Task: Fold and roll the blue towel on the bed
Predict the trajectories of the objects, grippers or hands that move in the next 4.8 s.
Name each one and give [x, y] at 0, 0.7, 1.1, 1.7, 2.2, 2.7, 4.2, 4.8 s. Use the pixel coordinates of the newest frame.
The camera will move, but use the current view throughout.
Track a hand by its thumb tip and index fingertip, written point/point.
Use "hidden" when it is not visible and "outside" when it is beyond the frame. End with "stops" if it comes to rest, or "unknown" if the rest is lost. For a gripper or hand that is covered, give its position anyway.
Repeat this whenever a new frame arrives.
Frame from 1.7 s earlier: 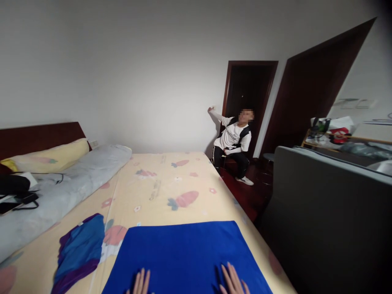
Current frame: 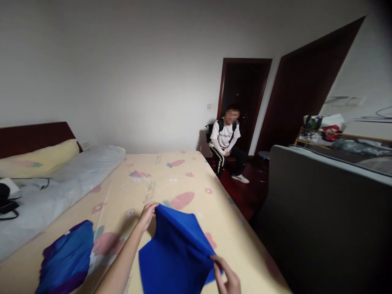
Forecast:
royal blue towel: [178, 249] [162, 242] [164, 235] [164, 230] [165, 222] [167, 211] [175, 268] [175, 268]
left hand: [161, 203]/[160, 208] [115, 209]/[113, 203] [117, 213]/[121, 205] [120, 214]/[119, 208] [132, 199]/[127, 198] [133, 226]/[131, 225] outside [153, 275]/[156, 257]

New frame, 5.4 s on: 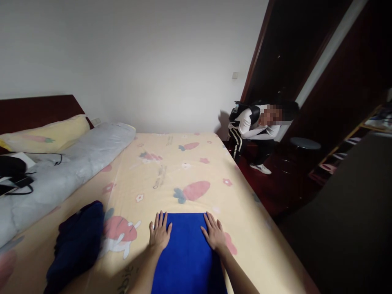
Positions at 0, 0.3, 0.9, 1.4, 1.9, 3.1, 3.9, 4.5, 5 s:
royal blue towel: [187, 255] [187, 255] [187, 255] [184, 252] [184, 244] [184, 243] [182, 258] [182, 256] [182, 253]
left hand: [169, 223]/[166, 212] [172, 232]/[172, 219] outside outside unknown
right hand: [201, 226]/[204, 214] [196, 236]/[199, 222] outside outside outside outside/[219, 293] outside outside outside

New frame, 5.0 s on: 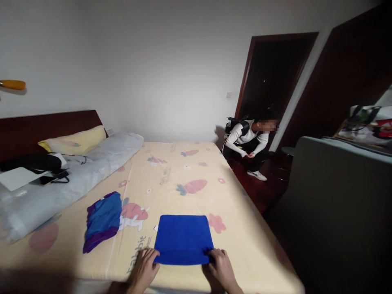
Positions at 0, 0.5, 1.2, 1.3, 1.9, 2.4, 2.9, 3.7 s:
royal blue towel: [184, 239] [184, 243] [184, 244] [185, 248] [184, 248] [183, 247] [181, 234] [182, 232]
left hand: [153, 263]/[160, 257] [172, 262]/[180, 250] [154, 265]/[163, 256] [153, 264]/[161, 256] [172, 267]/[182, 251] [155, 263]/[165, 250] [164, 238]/[169, 226] [167, 245]/[168, 231]
right hand: [214, 264]/[207, 256] [194, 264]/[187, 251] [217, 262]/[210, 253] [215, 261]/[210, 253] [192, 267]/[186, 251] [210, 256]/[202, 247] [200, 233]/[193, 223] [202, 244]/[200, 229]

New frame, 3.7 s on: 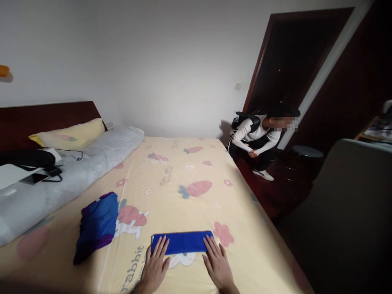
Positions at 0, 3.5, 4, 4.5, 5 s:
royal blue towel: [183, 243] [271, 247] stops
teal blue towel: [99, 221] [97, 219] [89, 216] [129, 229] [179, 255]
left hand: [166, 257]/[168, 240] [93, 231]/[92, 232] [75, 193]/[82, 188] [183, 244]/[190, 243] [160, 253]/[164, 245]

